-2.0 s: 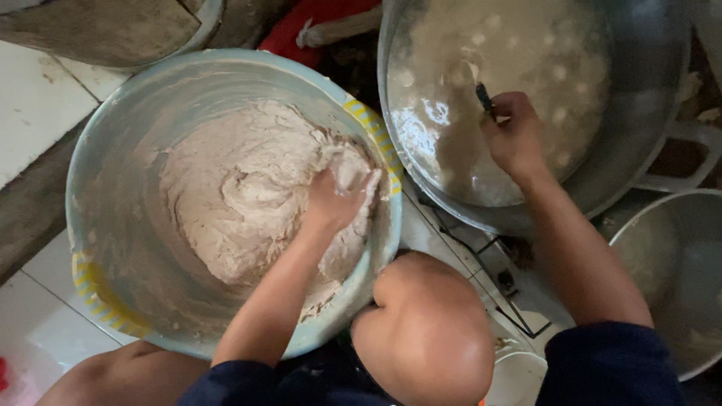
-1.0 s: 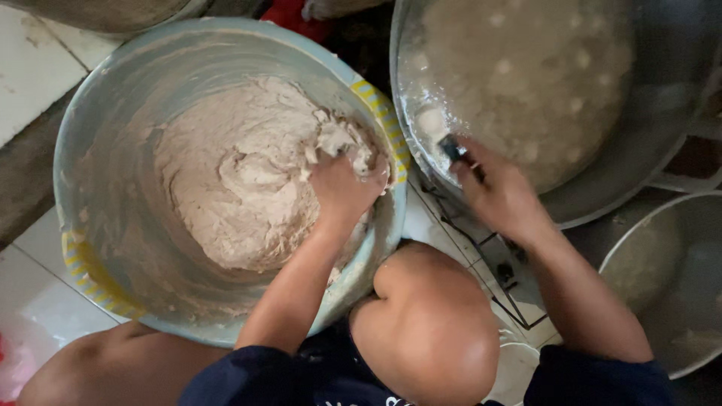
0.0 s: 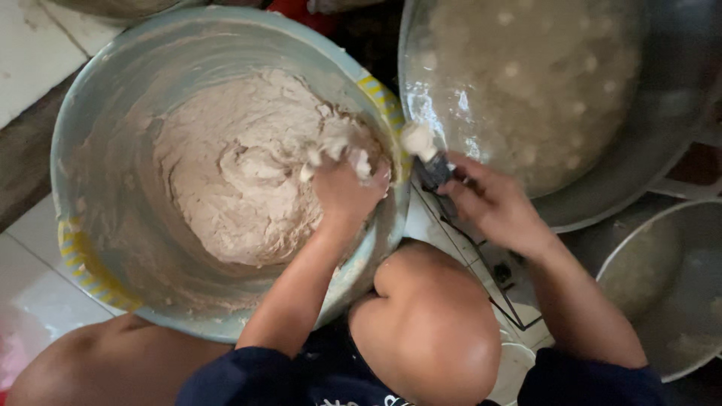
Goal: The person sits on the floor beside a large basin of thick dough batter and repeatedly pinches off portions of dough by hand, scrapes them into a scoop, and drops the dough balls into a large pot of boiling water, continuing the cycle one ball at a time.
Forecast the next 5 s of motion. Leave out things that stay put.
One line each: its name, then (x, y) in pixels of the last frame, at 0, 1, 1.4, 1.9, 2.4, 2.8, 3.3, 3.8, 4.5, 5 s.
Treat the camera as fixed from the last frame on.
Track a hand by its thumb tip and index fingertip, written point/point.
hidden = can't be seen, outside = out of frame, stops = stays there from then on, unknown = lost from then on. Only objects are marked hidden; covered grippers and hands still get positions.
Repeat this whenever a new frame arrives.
small scoop with black handle: (430, 162) (408, 187) (480, 88) (455, 107) (437, 148) (403, 185) (471, 113) (405, 188) (518, 155) (448, 180)
mass of pale dough: (255, 167) (256, 167) (269, 171) (264, 169) (257, 165) (256, 165) (258, 166) (253, 165) (262, 169) (260, 165)
left hand: (384, 163)/(363, 147) (384, 186)/(361, 174) (296, 145)/(263, 144) (388, 176)/(368, 156) (393, 165)/(378, 170) (393, 176)/(383, 165) (384, 158)/(373, 164) (386, 176)/(376, 157) (371, 154)/(330, 133) (393, 172)/(376, 181)
right hand: (454, 190)/(446, 160) (430, 212)/(419, 190) (482, 114)/(486, 84) (469, 132)/(469, 109) (458, 174)/(457, 155) (424, 211)/(420, 185) (479, 140)/(484, 112) (424, 215)/(418, 188) (525, 185)/(531, 157) (470, 204)/(463, 185)

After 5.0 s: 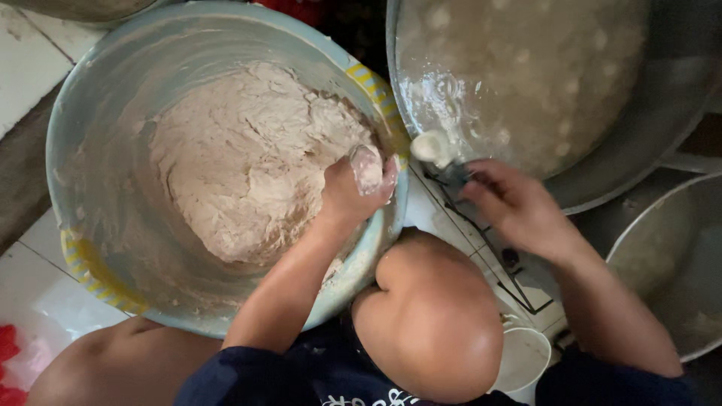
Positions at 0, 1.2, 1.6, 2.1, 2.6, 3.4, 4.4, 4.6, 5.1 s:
small scoop with black handle: (447, 167) (435, 172) (416, 185) (511, 117) (427, 175) (491, 139) (479, 149) (520, 119) (490, 138)
left hand: (391, 161)/(374, 171) (396, 165)/(379, 166) (393, 170)/(373, 156) (376, 162)/(361, 141) (395, 168)/(377, 170) (382, 156)/(375, 162) (340, 158)/(305, 150) (356, 169)/(337, 164) (394, 167)/(383, 170)
right hand: (470, 190)/(463, 171) (455, 201)/(452, 170) (438, 211)/(426, 185) (524, 150)/(535, 119) (451, 202)/(442, 179) (504, 168)/(508, 141) (488, 175)/(482, 152) (525, 149)/(534, 118) (493, 168)/(491, 149)

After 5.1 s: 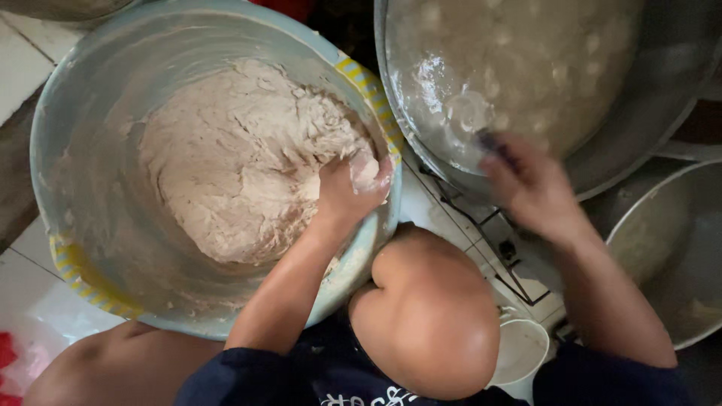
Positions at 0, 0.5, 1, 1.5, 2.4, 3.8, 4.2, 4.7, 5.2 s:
small scoop with black handle: (482, 132) (409, 184) (496, 123) (405, 183) (487, 123) (410, 182) (439, 161) (533, 98) (410, 177)
left hand: (387, 163)/(376, 166) (385, 178)/(373, 158) (374, 153)/(364, 158) (389, 169)/(378, 161) (382, 155)/(370, 166) (393, 172)/(381, 170) (372, 182)/(330, 181) (378, 157)/(368, 153) (394, 175)/(382, 168)
right hand: (486, 162)/(484, 142) (429, 207)/(414, 196) (501, 156)/(505, 127) (425, 208)/(410, 184) (500, 152)/(495, 136) (431, 205)/(427, 176) (461, 184)/(450, 160) (535, 125)/(546, 99) (431, 200)/(422, 174)

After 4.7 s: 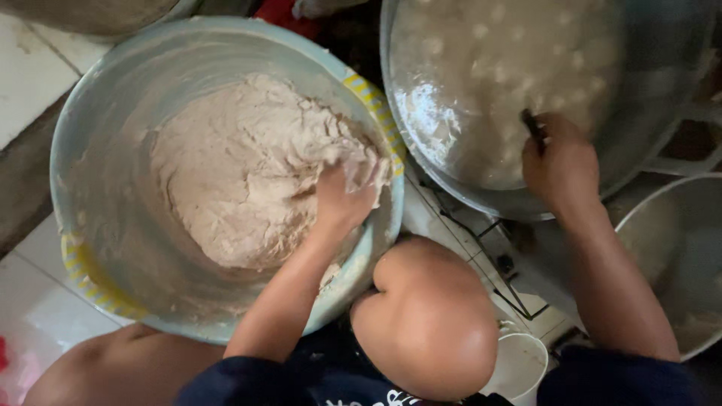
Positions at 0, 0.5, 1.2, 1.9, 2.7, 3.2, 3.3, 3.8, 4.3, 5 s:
small scoop with black handle: (527, 116) (411, 187) (480, 159) (437, 186) (421, 178) (423, 161) (442, 145) (476, 106) (413, 171) (445, 96)
left hand: (380, 168)/(371, 165) (395, 186)/(384, 179) (383, 169)/(375, 168) (378, 164)/(369, 162) (396, 176)/(380, 175) (316, 114)/(263, 106) (302, 95)/(256, 90) (362, 173)/(348, 154) (389, 172)/(374, 168) (373, 152)/(364, 157)
right hand: (530, 141)/(539, 117) (431, 210)/(422, 185) (490, 186)/(488, 164) (457, 206)/(443, 182) (437, 203)/(430, 174) (443, 180)/(431, 162) (454, 166)/(443, 144) (486, 129)/(485, 100) (431, 192)/(425, 169) (462, 119)/(465, 96)

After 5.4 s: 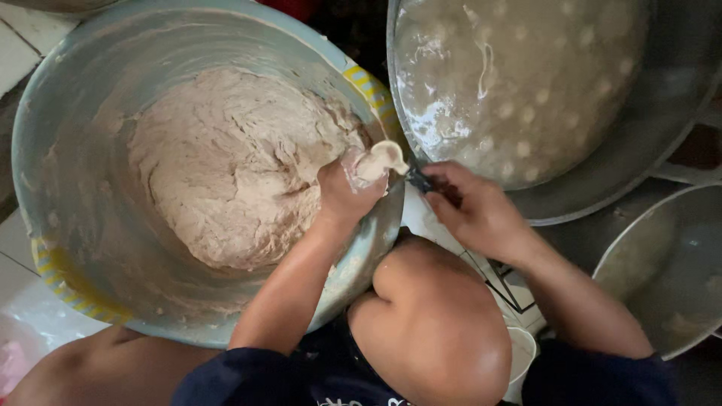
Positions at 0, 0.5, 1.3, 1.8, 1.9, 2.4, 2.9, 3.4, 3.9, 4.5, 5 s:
small scoop with black handle: (408, 171) (433, 116) (415, 162) (438, 133) (444, 121) (410, 172) (436, 123) (478, 50) (403, 175) (473, 112) (410, 188)
left hand: (384, 162)/(369, 164) (369, 174)/(329, 177) (383, 156)/(366, 162) (370, 155)/(356, 136) (372, 154)/(364, 141) (388, 166)/(374, 161) (372, 191)/(334, 194) (375, 148)/(363, 152) (389, 169)/(381, 156) (374, 154)/(368, 162) (395, 173)/(387, 162)
right hand: (432, 200)/(425, 175) (448, 140)/(440, 125) (441, 194)/(432, 166) (459, 166)/(452, 141) (464, 151)/(459, 124) (435, 201)/(426, 166) (455, 160)/(446, 126) (485, 86)/(491, 57) (431, 200)/(420, 171) (484, 143)/(481, 110) (433, 213)/(420, 181)

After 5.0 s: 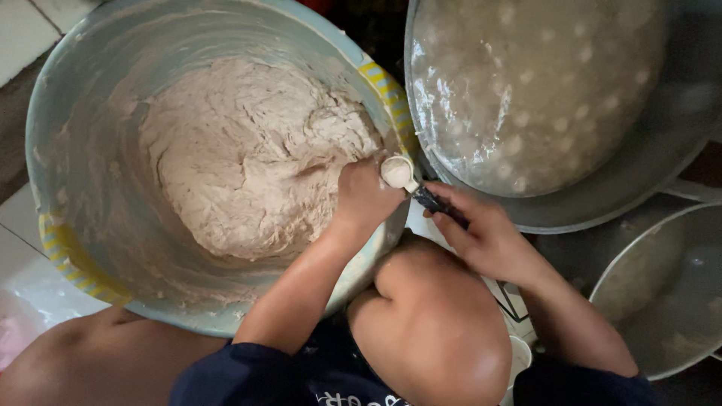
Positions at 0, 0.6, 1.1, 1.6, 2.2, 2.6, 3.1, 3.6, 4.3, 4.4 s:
small scoop with black handle: (416, 189) (527, 133) (417, 186) (519, 59) (536, 154) (560, 230) (535, 271) (511, 246) (523, 215) (526, 195)
mass of pale dough: (248, 158) (247, 158) (248, 157) (268, 159) (271, 167) (283, 162) (283, 160) (296, 169) (275, 165) (275, 165)
left hand: (402, 174)/(394, 162) (383, 157)/(375, 165) (401, 179)/(391, 165) (224, 80)/(162, 76) (337, 173)/(320, 174) (304, 162)/(298, 155) (196, 128)/(187, 118) (289, 194)/(285, 187) (194, 233)/(181, 207) (244, 240)/(237, 248)
right hand: (437, 216)/(427, 182) (527, 168)/(531, 137) (436, 212)/(428, 178) (520, 95)/(526, 64) (530, 192)/(546, 165) (540, 263)/(559, 240) (521, 298)/(540, 277) (499, 273)/(516, 250) (512, 241)/(526, 223) (514, 221)/(534, 199)

